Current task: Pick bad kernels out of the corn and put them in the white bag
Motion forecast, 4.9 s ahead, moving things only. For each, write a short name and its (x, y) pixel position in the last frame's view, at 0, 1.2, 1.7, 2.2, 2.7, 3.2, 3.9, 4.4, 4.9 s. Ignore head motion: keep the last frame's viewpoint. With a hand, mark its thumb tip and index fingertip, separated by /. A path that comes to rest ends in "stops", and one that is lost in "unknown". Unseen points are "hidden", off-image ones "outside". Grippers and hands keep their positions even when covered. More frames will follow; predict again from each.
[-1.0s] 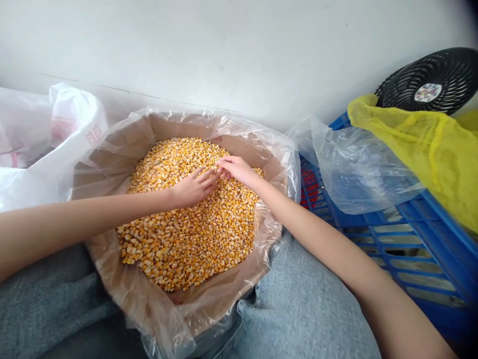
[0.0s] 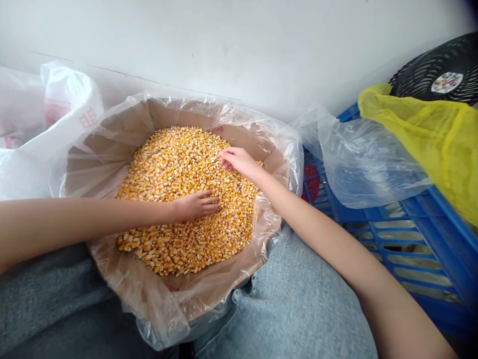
left hand: (201, 214)/(218, 220) (204, 223)/(215, 231) (202, 198)/(212, 205) (199, 266)/(209, 267) (203, 229)/(213, 239) (202, 213)/(217, 214) (199, 250)/(215, 253) (200, 225)/(216, 225) (202, 204)/(216, 200)
right hand: (221, 155)/(220, 160) (219, 159)/(218, 164) (218, 160)/(217, 165) (215, 162)/(216, 167) (217, 163)/(217, 168) (216, 163)/(216, 168) (214, 165)/(214, 169) stops

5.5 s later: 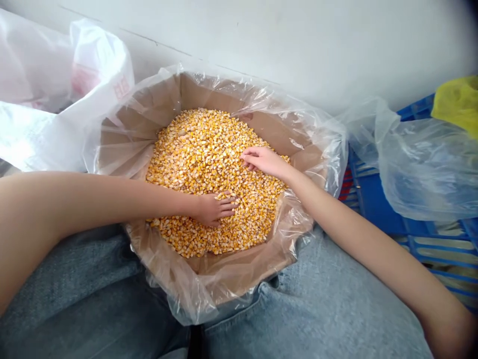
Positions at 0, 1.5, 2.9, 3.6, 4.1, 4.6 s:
left hand: (222, 227)/(235, 218) (221, 211)/(234, 211) (223, 219)/(239, 220) (222, 219)/(239, 221) (224, 255)/(238, 234) (235, 211)/(240, 212)

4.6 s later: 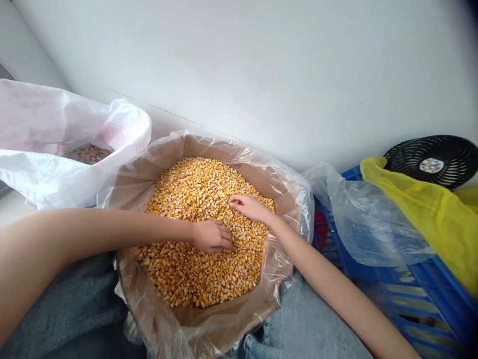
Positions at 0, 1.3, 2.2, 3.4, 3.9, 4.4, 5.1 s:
small bunch of brown bad kernels: hidden hidden (235, 202) (240, 199) (244, 196) stops
left hand: (224, 252)/(230, 253) (221, 204)/(226, 203) (235, 197)/(240, 187) (220, 240)/(230, 224) (225, 226)/(232, 226) (230, 183)/(229, 172) (236, 223)/(240, 209)
right hand: (232, 205)/(228, 207) (239, 187)/(236, 191) (233, 189)/(231, 195) (237, 191)/(233, 192) (240, 188)/(237, 189) (237, 190)/(233, 192) (241, 189)/(237, 190)

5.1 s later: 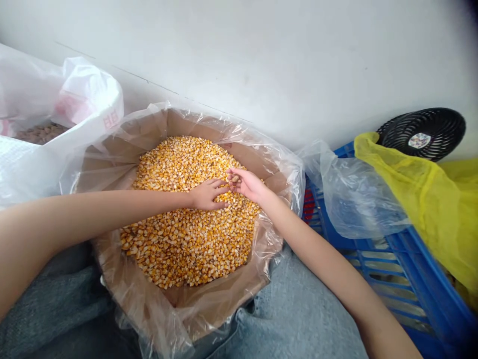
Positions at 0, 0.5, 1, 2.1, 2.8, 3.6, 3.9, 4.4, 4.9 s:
small bunch of brown bad kernels: (235, 179) (236, 178) (244, 174) (238, 177) (237, 178) (269, 166) stops
left hand: (227, 206)/(231, 191) (228, 257)/(241, 244) (223, 187)/(227, 184) (237, 236)/(247, 220) (234, 253)/(242, 250) (244, 190)/(248, 184) (238, 187)/(239, 187) (233, 174)/(231, 175) (196, 143)/(190, 140)
right hand: (232, 170)/(228, 172) (233, 170)/(229, 172) (241, 164)/(238, 165) (235, 169)/(231, 170) (234, 169)/(230, 171) (270, 153)/(265, 156) (244, 190)/(251, 192) (249, 169)/(249, 173) (271, 153)/(270, 162)

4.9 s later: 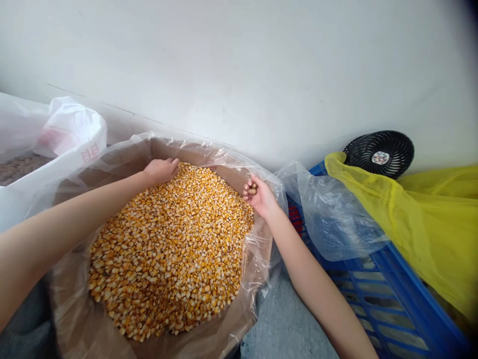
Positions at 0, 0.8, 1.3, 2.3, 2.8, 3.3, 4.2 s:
small bunch of brown bad kernels: (252, 190) (249, 191) (247, 193) (246, 193) (245, 195) (245, 197) (243, 201)
left hand: (180, 169)/(175, 165) (217, 224)/(226, 219) (151, 182)/(163, 178) (150, 185)/(161, 181) (176, 202)/(185, 198) (149, 186)/(161, 178) (208, 247)/(224, 223)
right hand: (251, 176)/(251, 184) (247, 178)/(247, 185) (244, 179)/(244, 185) (242, 182)/(241, 187) (241, 183)/(239, 187) (239, 185)/(238, 189) (235, 188)/(237, 194)

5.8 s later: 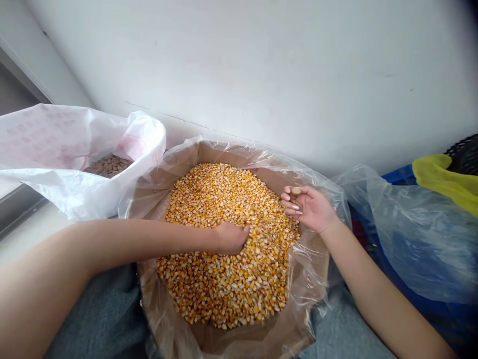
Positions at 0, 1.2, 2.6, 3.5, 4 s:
small bunch of brown bad kernels: (296, 192) (298, 202) (298, 203) (284, 217) hidden
right hand: (294, 189)/(293, 193) (290, 185)/(298, 197) (289, 187)/(295, 198) (268, 206)/(264, 209) (262, 205)/(257, 205)

